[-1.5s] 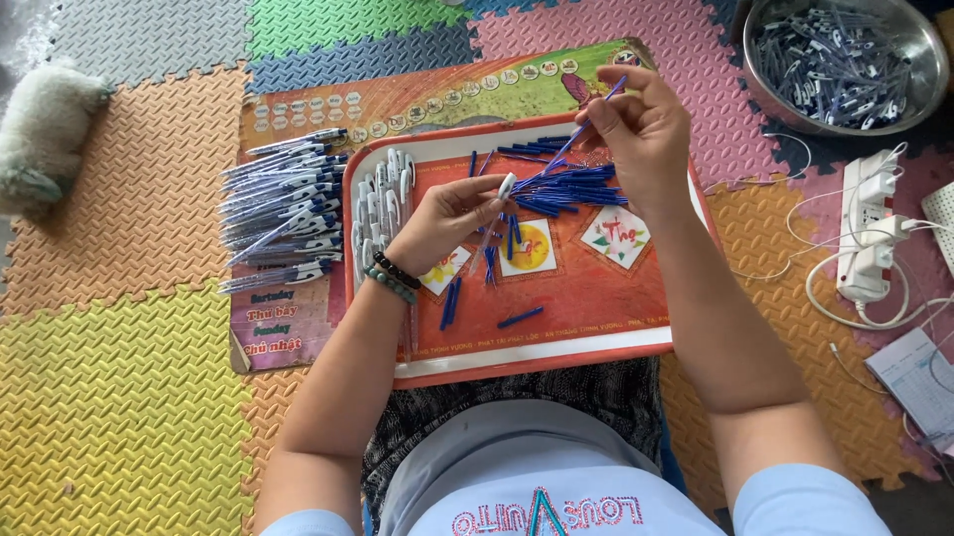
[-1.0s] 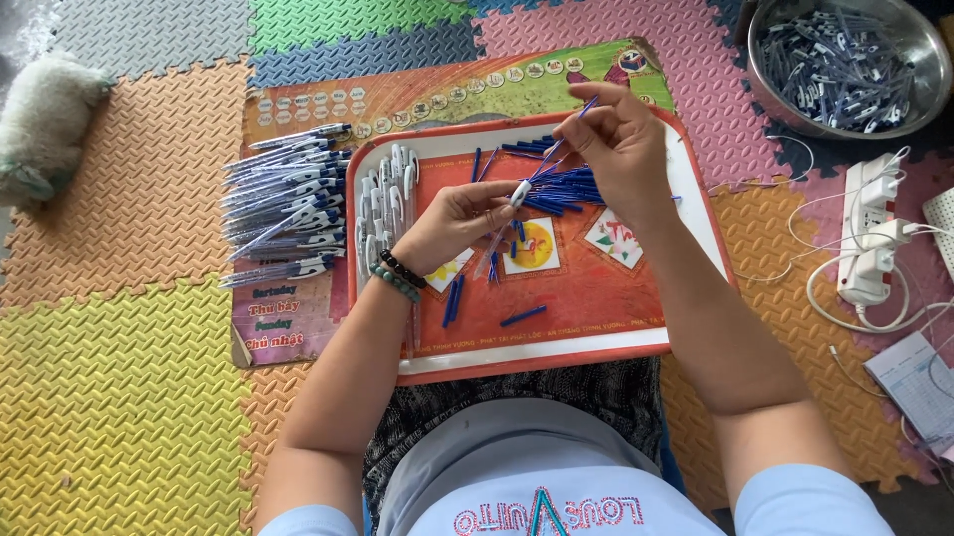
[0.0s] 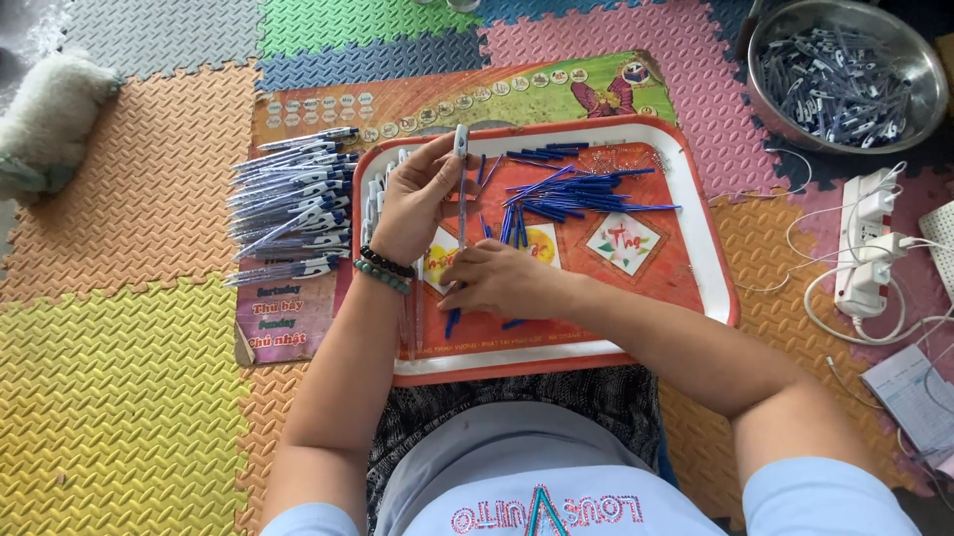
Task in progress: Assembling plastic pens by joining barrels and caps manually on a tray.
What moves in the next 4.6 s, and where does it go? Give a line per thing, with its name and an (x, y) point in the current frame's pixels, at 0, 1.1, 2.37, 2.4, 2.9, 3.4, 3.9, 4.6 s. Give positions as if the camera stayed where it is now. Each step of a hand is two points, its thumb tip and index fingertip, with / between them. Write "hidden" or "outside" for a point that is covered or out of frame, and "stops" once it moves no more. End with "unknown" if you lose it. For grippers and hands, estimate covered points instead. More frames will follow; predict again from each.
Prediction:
clear pen barrel with white clip: (462, 186) (495, 219) (509, 239) (509, 240) (510, 239) (503, 237) (501, 242) (310, 140)
short blue pen plunger: (453, 314) (534, 154) (531, 180) (531, 180) (531, 181) (527, 182) hidden hidden
short blue pen plunger: (449, 323) (530, 240) stops
left hand: (455, 161)/(460, 135) (503, 201)/(508, 176) (519, 226)/(525, 191) (520, 227)/(526, 193) (518, 225)/(526, 194) (511, 218)/(521, 191) (510, 222)/(521, 197) (334, 149)/(342, 135)
right hand: (459, 308)/(441, 306) (537, 177)/(536, 153) (534, 157)/(541, 142) (535, 154)/(540, 144) (535, 162)/(534, 153) (532, 175)/(526, 175) (525, 185)/(531, 194) (538, 168)/(533, 163)

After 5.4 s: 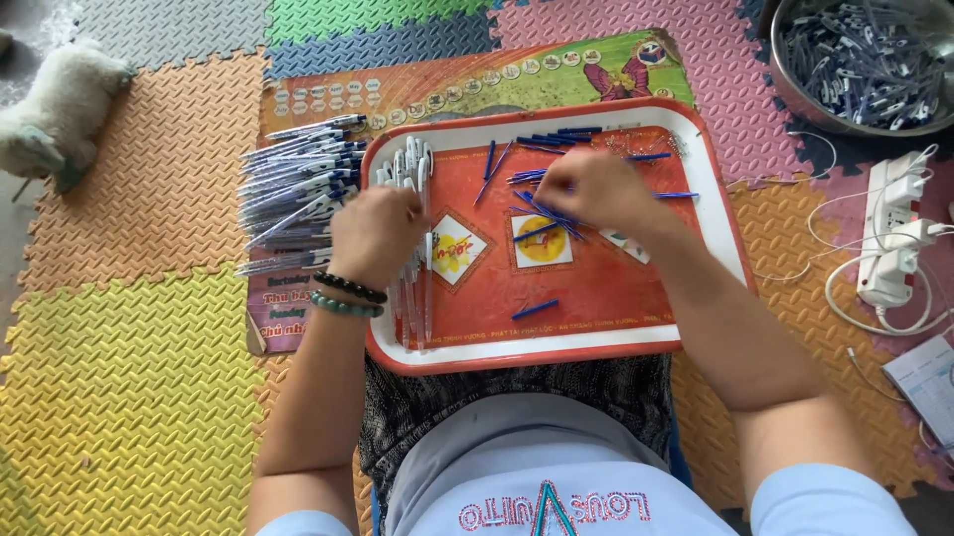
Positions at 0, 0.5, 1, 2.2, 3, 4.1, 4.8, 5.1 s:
short blue pen plunger: (535, 232) (535, 232) (535, 232) (535, 232) (535, 232) (537, 230) (548, 170) (560, 163)
clear pen barrel with white clip: hidden (420, 223) (506, 226) (492, 201) (515, 240) (491, 200) (511, 239) (515, 241)
blue ink refill: hidden hidden hidden (533, 200) (568, 136) (492, 210) hidden hidden
left hand: (427, 218)/(421, 215) (426, 245)/(426, 269) (516, 207)/(524, 188) (494, 190)/(492, 150) (518, 226)/(536, 187) (488, 187)/(485, 137) (520, 226)/(532, 185) (524, 229)/(537, 190)
right hand: (538, 199)/(542, 192) (610, 142)/(630, 136) (579, 137)/(580, 107) (524, 205)/(528, 196) (579, 110)/(593, 85) (529, 241)/(529, 234) (543, 174)/(545, 174) (540, 178)/(547, 156)

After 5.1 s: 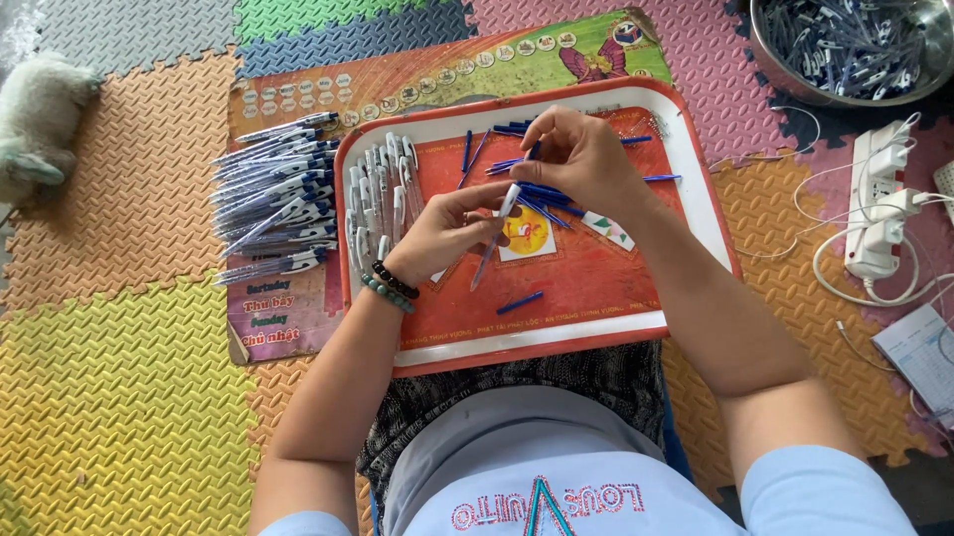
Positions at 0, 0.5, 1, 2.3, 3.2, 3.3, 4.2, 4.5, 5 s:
short blue pen plunger: (532, 153) (525, 156) (522, 170) hidden hidden hidden hidden hidden hidden
clear pen barrel with white clip: (495, 235) (497, 232) (498, 235) (493, 235) (258, 204) (260, 206) (272, 194) stops
short blue pen plunger: (519, 302) (519, 302) (519, 302) (519, 302) (519, 302) (519, 302) (525, 302) (503, 275) (503, 275)
left hand: (503, 223)/(514, 182) (502, 220)/(518, 182) (504, 223)/(519, 185) (497, 220)/(509, 183) (275, 205)/(283, 180) (278, 209)/(286, 186) (524, 313)/(511, 297) (422, 197)/(413, 204) (422, 183)/(412, 186)
right hand: (516, 170)/(521, 147) (523, 151)/(532, 137) (521, 154)/(534, 149) (514, 172)/(511, 174) (588, 102)/(587, 98) (598, 107)/(602, 106) (585, 132)/(575, 115) (578, 132)/(574, 126) (552, 125)/(551, 109)

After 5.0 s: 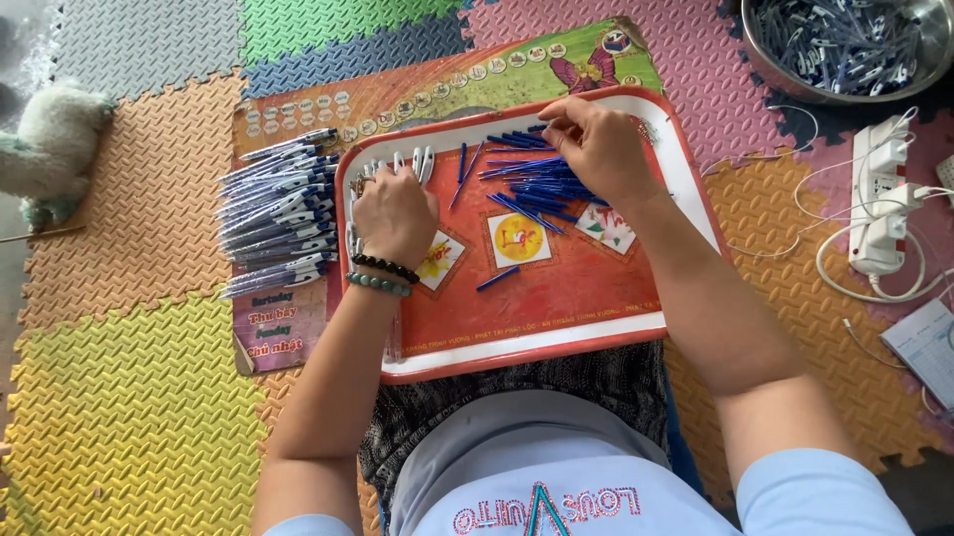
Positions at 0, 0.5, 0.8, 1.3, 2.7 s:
clear pen barrel with white clip: (400, 201) (506, 201) (501, 209) (494, 203) (479, 196)
left hand: (419, 193)/(410, 196) (509, 206)/(513, 176) (506, 211)/(511, 184) (504, 204)/(502, 176) (486, 189)/(480, 161)
right hand: (543, 133)/(541, 117) (520, 139)/(526, 130) (515, 140)/(521, 131) (508, 146)/(506, 149) (503, 199)/(510, 196)

